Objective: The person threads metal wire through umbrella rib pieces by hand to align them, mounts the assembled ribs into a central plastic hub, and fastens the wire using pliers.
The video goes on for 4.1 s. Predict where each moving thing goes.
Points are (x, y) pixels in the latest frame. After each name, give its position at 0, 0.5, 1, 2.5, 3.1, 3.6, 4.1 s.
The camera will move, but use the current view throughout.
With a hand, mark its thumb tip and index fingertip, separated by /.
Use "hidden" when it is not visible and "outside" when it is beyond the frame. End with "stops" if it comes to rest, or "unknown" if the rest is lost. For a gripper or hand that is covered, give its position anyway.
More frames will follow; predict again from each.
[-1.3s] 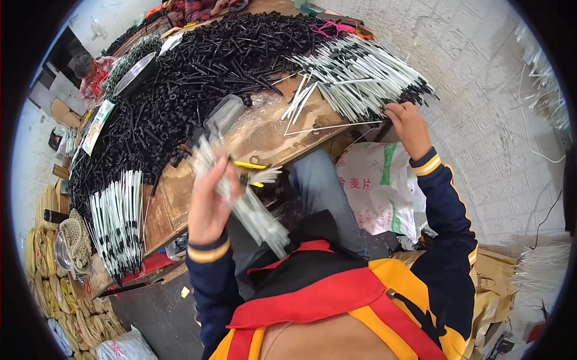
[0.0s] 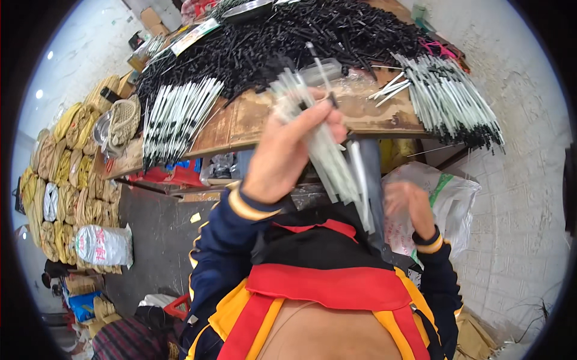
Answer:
bundle of white umbrella ribs: (323, 148) (280, 134) (299, 138) (303, 169) (303, 169) (306, 168) (308, 168)
yellow-handled pliers: hidden (309, 116) (360, 116) stops
left hand: (319, 108)/(321, 98) (298, 135)/(303, 132) (311, 146)/(316, 141) (313, 165)/(320, 160) (313, 165)/(321, 160) (315, 165)/(323, 160) (317, 165)/(325, 162)
right hand: (400, 185)/(389, 186) (324, 127)/(323, 113) (324, 71)/(321, 68) (326, 155)/(313, 140) (325, 155)/(312, 139) (323, 155)/(314, 138) (326, 153)/(317, 138)

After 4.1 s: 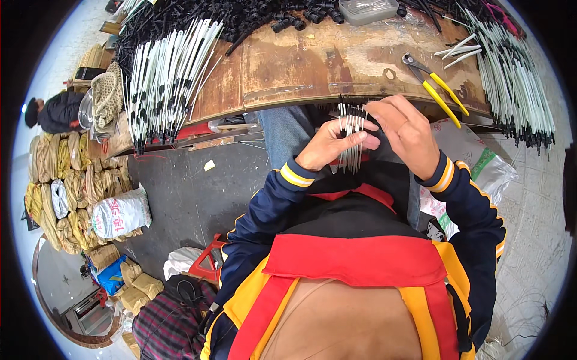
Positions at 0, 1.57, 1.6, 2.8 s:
bundle of white umbrella ribs: (352, 135) (354, 136) (354, 137) (354, 109)
thin metal wire: (350, 117) hidden hidden (338, 112)
left hand: (364, 135)/(373, 128) (366, 138)/(377, 134) (366, 138)/(378, 136) (373, 122)/(380, 119)
right hand: (383, 126)/(373, 107) (385, 123)/(373, 106) (385, 124)/(372, 106) (371, 5)/(366, 3)

